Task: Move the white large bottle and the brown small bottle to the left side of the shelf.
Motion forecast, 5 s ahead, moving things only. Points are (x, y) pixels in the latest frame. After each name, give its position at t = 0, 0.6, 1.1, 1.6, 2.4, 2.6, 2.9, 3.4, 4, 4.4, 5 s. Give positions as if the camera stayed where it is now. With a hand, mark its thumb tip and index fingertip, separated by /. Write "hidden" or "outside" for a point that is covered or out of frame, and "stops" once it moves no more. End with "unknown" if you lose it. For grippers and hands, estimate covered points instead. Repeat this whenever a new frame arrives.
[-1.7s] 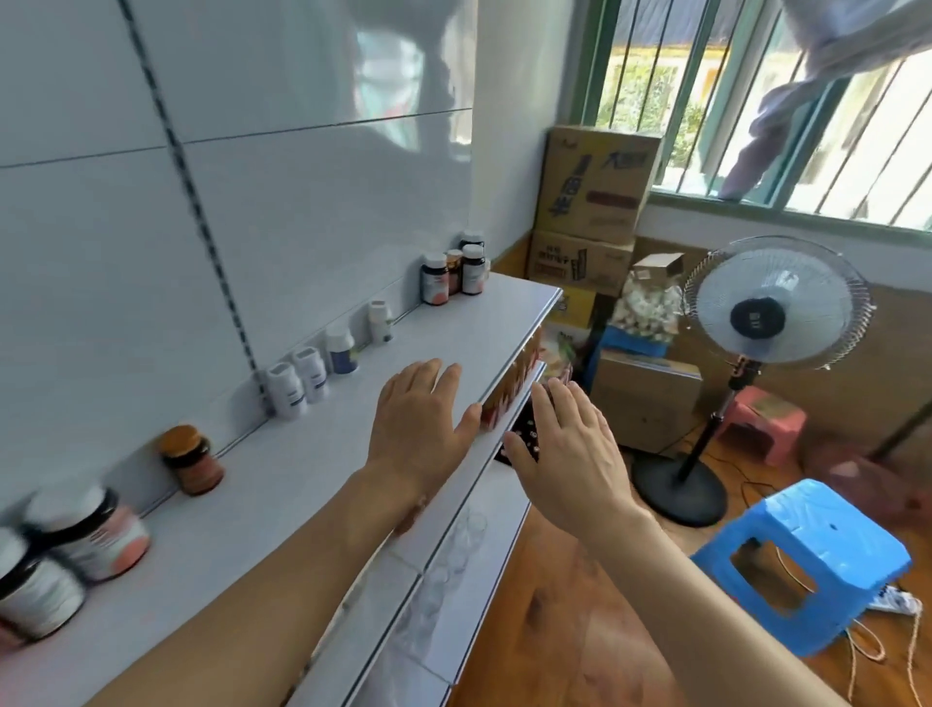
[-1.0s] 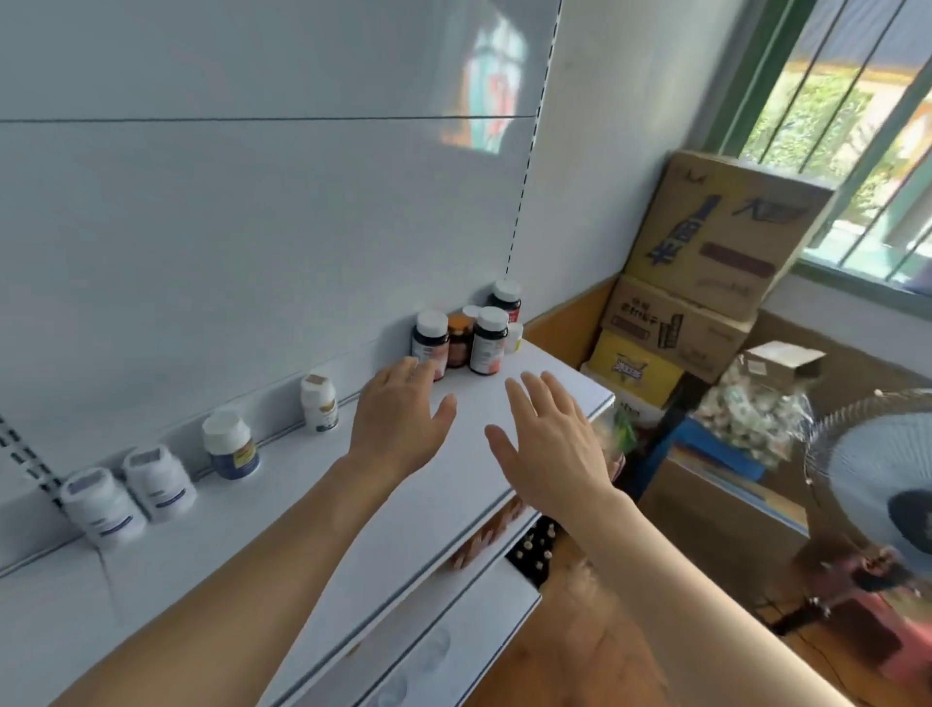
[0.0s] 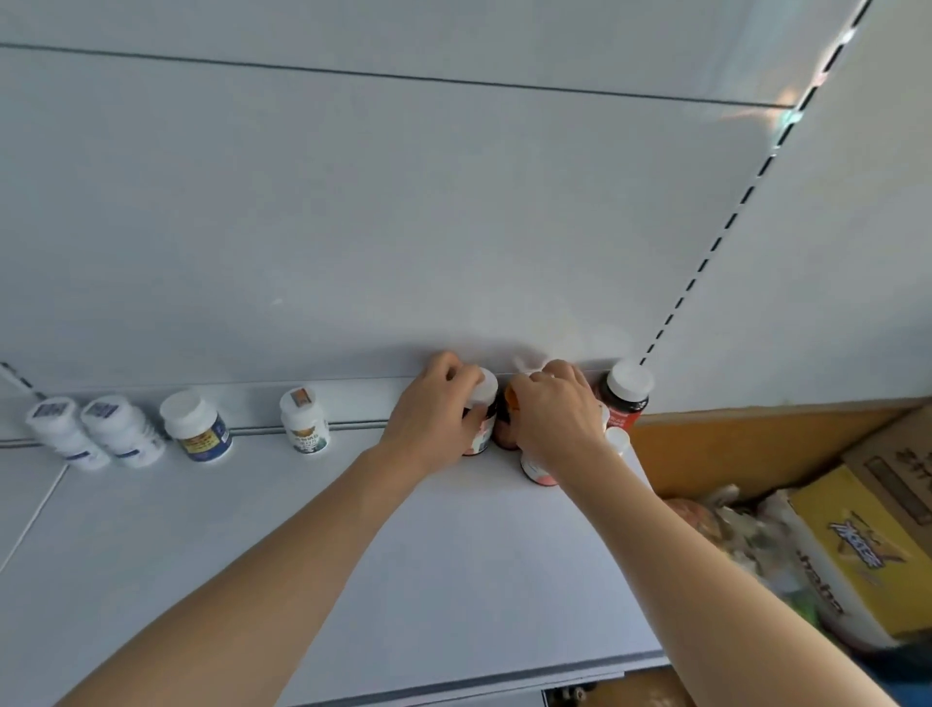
large bottle with white cap and white-pink label: (481, 411) (395, 413) (268, 479) outside outside outside outside outside outside outside outside
brown bottle with orange cap: (507, 418) (452, 399) (324, 465) (65, 590) outside outside outside outside outside outside outside
left hand: (478, 406)/(473, 384) (404, 369)/(398, 343) (253, 429)/(245, 405) outside outside outside outside outside outside outside outside
right hand: (525, 404)/(523, 403) (457, 369)/(442, 354) (322, 433)/(309, 412) (48, 568)/(35, 541) outside outside outside outside outside outside outside

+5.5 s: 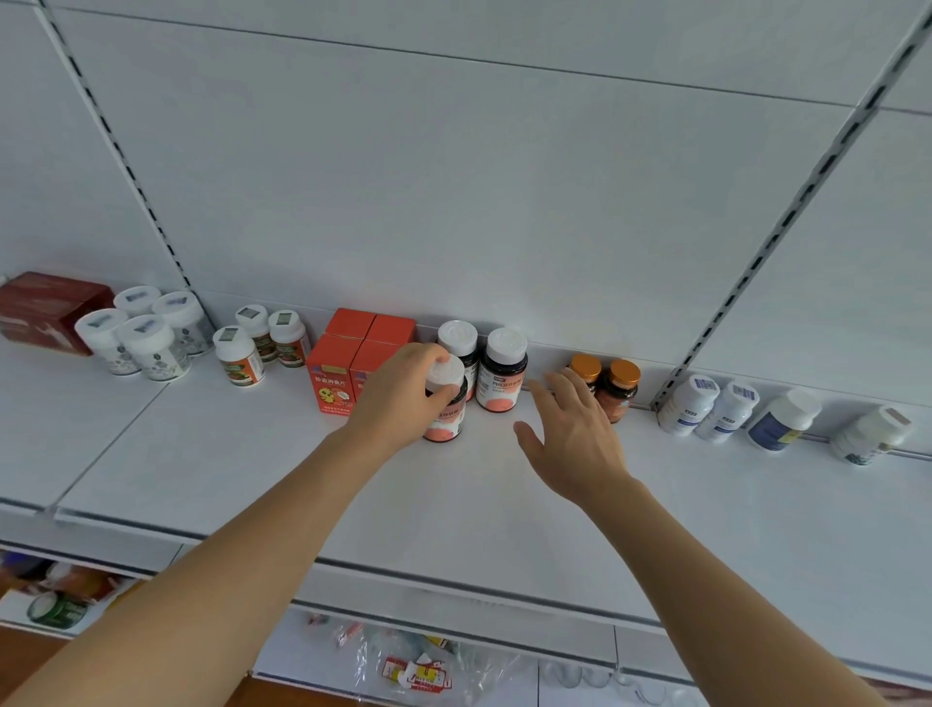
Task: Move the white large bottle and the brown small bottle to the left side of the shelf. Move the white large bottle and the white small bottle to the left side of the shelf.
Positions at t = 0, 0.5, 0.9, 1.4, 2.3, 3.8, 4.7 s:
large bottle with white cap and white-pink label: (446, 401) (425, 392) stops
left hand: (451, 384)/(444, 356) (534, 381)/(524, 356) (782, 465)/(770, 421) outside outside outside outside
right hand: (521, 423)/(536, 382) (590, 440)/(611, 403) (838, 521)/(868, 474) outside outside outside outside

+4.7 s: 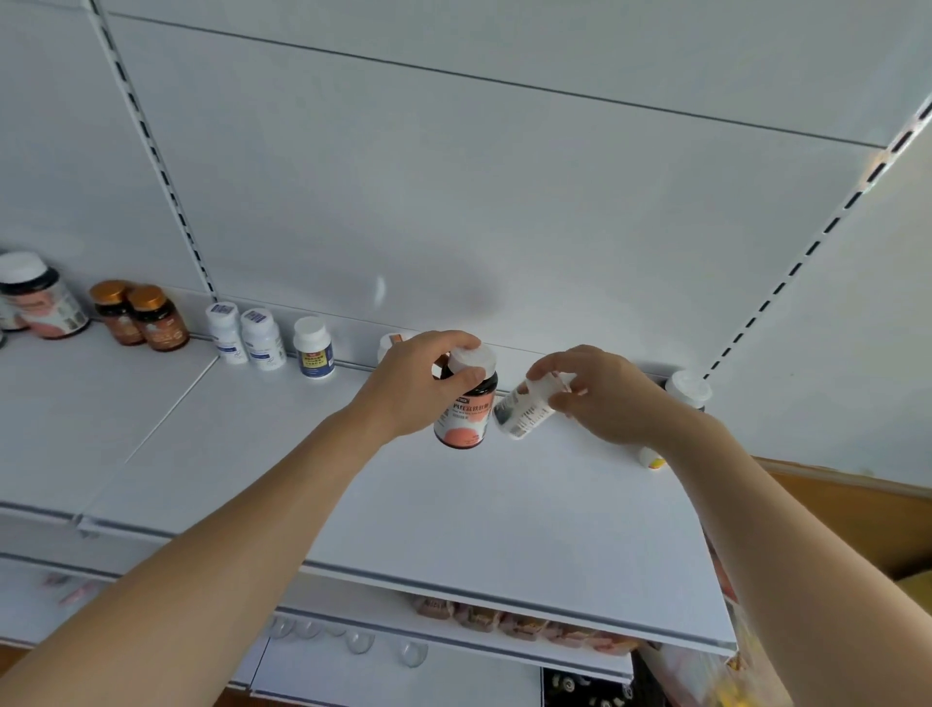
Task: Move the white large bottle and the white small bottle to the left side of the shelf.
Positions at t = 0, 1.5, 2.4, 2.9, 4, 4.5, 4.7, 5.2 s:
large bottle with white cap and white-pink label: (466, 399) (250, 382) (343, 370) (340, 368) outside outside outside (0, 327)
small white bottle with brown cap sticker: (530, 405) (391, 382) (423, 370) stops
left hand: (478, 369)/(478, 344) (240, 352)/(249, 324) (340, 351)/(343, 322) (336, 350)/(339, 321) outside outside outside outside
right hand: (555, 392)/(529, 380) (402, 370)/(390, 343) (440, 374)/(422, 356) (436, 373)/(426, 355) (10, 385)/(48, 354) (17, 342)/(57, 307) (20, 333)/(64, 304) outside/(50, 307)

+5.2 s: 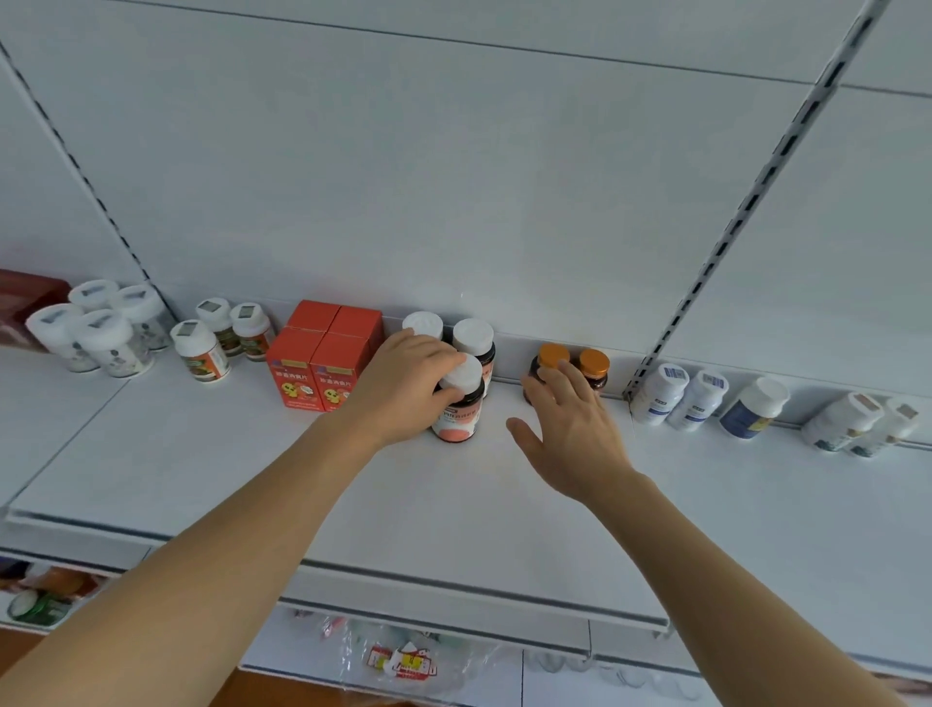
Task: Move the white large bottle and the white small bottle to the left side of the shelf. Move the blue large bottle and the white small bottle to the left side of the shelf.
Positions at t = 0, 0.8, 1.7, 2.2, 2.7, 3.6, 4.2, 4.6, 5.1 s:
white bottle with blue label: outside outside outside outside outside outside outside (896, 531) (851, 424)
tiny white bottle with yellow label: outside outside outside outside outside outside outside outside (895, 470)
left hand: (454, 389)/(458, 358) (540, 383)/(534, 340) outside outside outside outside outside (925, 509)/(913, 481) (872, 413)/(869, 387)
right hand: (514, 417)/(530, 380) (596, 417)/(626, 370) outside outside outside outside outside outside (917, 473)/(901, 448)

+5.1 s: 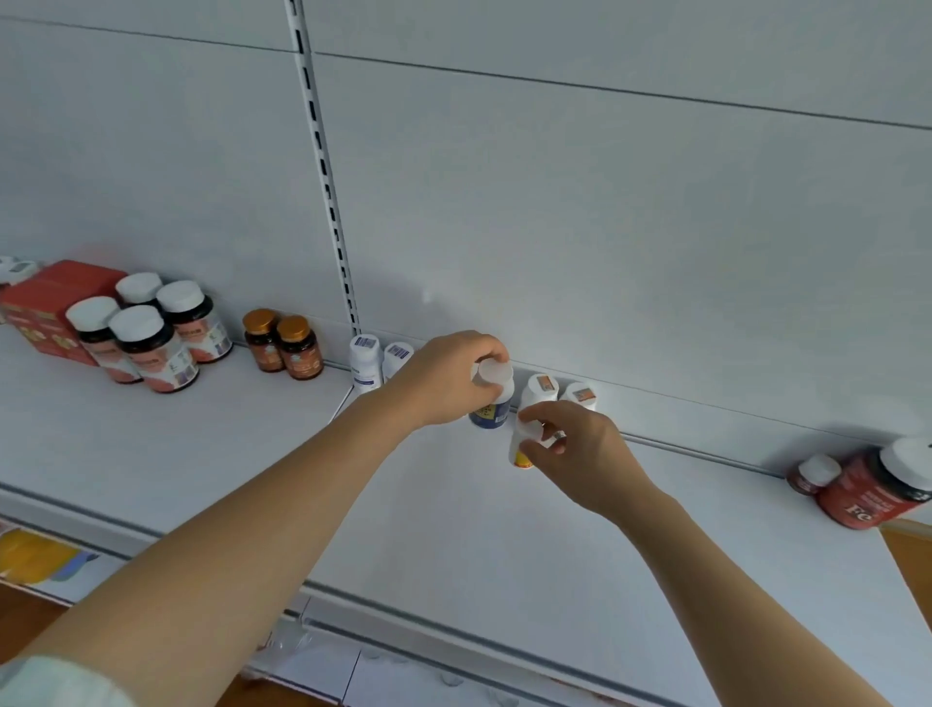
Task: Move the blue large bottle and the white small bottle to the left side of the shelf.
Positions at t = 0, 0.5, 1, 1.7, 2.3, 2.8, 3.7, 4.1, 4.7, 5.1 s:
tiny white bottle with yellow label: (526, 443) (517, 437) (521, 429) (434, 417) (28, 470) outside outside outside outside outside
left hand: (492, 382)/(502, 359) (484, 393)/(486, 371) (483, 390)/(479, 379) (371, 392)/(368, 371) outside outside outside outside outside outside
right hand: (529, 445)/(520, 420) (525, 443)/(518, 421) (523, 433)/(525, 417) (432, 420)/(434, 402) (29, 467)/(42, 445) outside outside outside outside outside

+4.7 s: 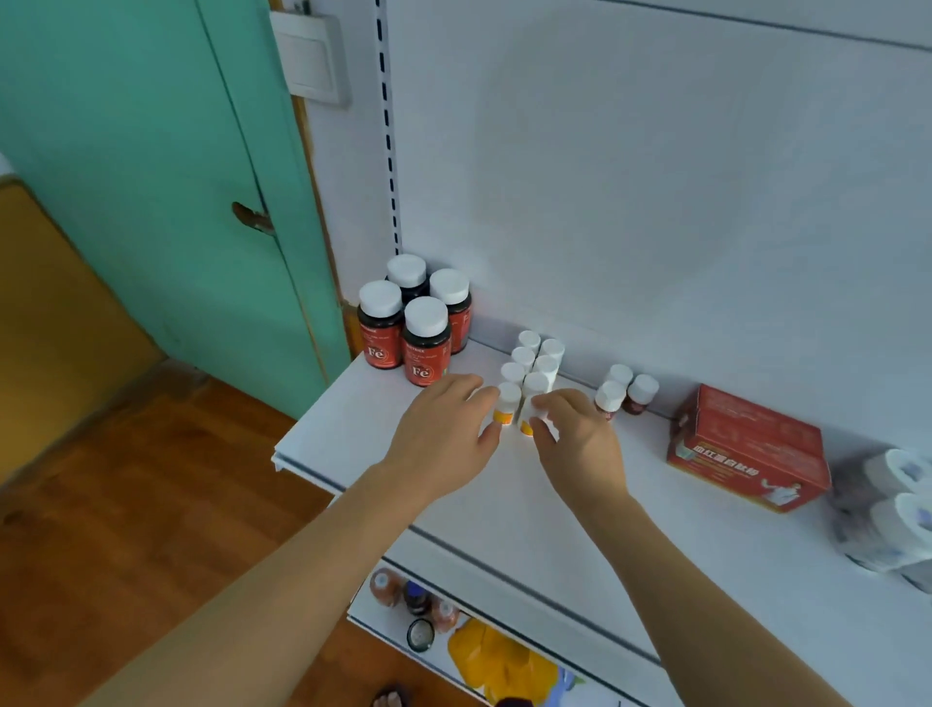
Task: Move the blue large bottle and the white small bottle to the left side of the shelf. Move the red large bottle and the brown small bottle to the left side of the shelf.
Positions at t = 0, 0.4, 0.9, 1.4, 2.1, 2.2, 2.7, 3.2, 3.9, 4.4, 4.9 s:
left hand: (492, 420)/(489, 394) (487, 417)/(489, 393) (509, 412)/(510, 390) (802, 548)/(801, 482) outside unknown
right hand: (541, 426)/(537, 408) (536, 427)/(536, 409) (556, 428)/(568, 405) (860, 600)/(910, 563) unknown

